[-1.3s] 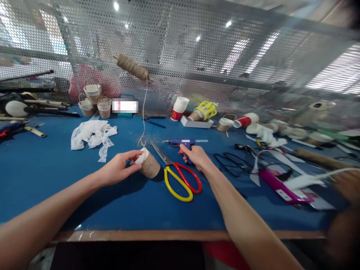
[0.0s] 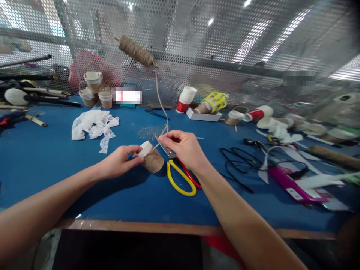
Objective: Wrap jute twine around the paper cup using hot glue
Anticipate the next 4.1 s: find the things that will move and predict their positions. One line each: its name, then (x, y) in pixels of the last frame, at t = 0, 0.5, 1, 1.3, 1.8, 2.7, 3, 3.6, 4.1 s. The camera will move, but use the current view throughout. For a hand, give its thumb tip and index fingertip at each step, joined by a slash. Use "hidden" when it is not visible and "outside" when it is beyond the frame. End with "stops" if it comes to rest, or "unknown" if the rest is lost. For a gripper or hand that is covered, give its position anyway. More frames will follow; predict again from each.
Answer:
twine-wrapped paper cup: (152, 157) (158, 163) (160, 163) (159, 163) (157, 161) (152, 164) (153, 164) (151, 164) (155, 163)
jute twine strand: (167, 120) (169, 125) (169, 125) (164, 125) (166, 125) (157, 124) (160, 125) (157, 125) (153, 124)
left hand: (145, 158)/(146, 160) (147, 164)/(150, 165) (148, 166)/(150, 167) (148, 165)/(151, 167) (148, 165)/(151, 165) (151, 164)/(147, 165) (152, 164)/(147, 165) (152, 166)/(148, 165) (150, 163)/(144, 166)
right hand: (158, 137)/(160, 142) (162, 141)/(163, 146) (161, 143)/(163, 148) (162, 143)/(164, 150) (163, 142)/(166, 150) (156, 147)/(157, 152) (158, 146)/(159, 152) (155, 148)/(156, 155) (162, 142)/(162, 143)

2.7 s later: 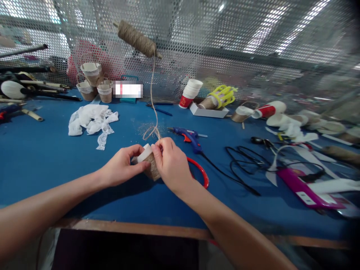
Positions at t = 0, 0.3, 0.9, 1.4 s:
right hand: (155, 145)/(156, 150) (157, 143)/(158, 150) (153, 146)/(155, 153) (162, 139)/(161, 140)

